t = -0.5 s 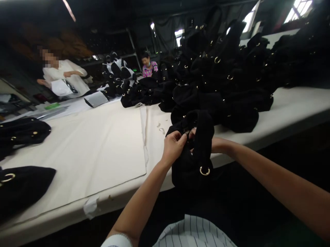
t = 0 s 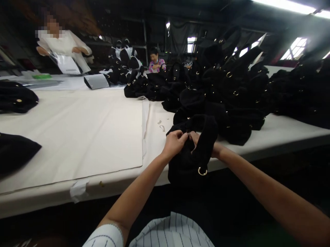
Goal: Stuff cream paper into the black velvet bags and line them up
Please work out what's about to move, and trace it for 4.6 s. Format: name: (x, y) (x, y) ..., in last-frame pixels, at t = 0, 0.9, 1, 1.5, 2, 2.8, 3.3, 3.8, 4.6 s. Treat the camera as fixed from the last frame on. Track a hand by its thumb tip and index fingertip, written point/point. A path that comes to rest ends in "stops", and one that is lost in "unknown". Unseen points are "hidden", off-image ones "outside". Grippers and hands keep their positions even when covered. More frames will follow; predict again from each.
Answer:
black velvet bag with gold rings: (189, 158) (199, 148) (198, 148) (179, 140) (181, 140) (181, 136) (176, 133) (174, 132) (188, 139)
left hand: (185, 134)/(182, 141) (176, 126)/(178, 133) (175, 124)/(181, 131) (144, 123)/(152, 125) (153, 125)/(162, 128) (157, 120)/(167, 124) (166, 129)/(165, 121) (167, 128)/(164, 126) (159, 139)/(162, 136)

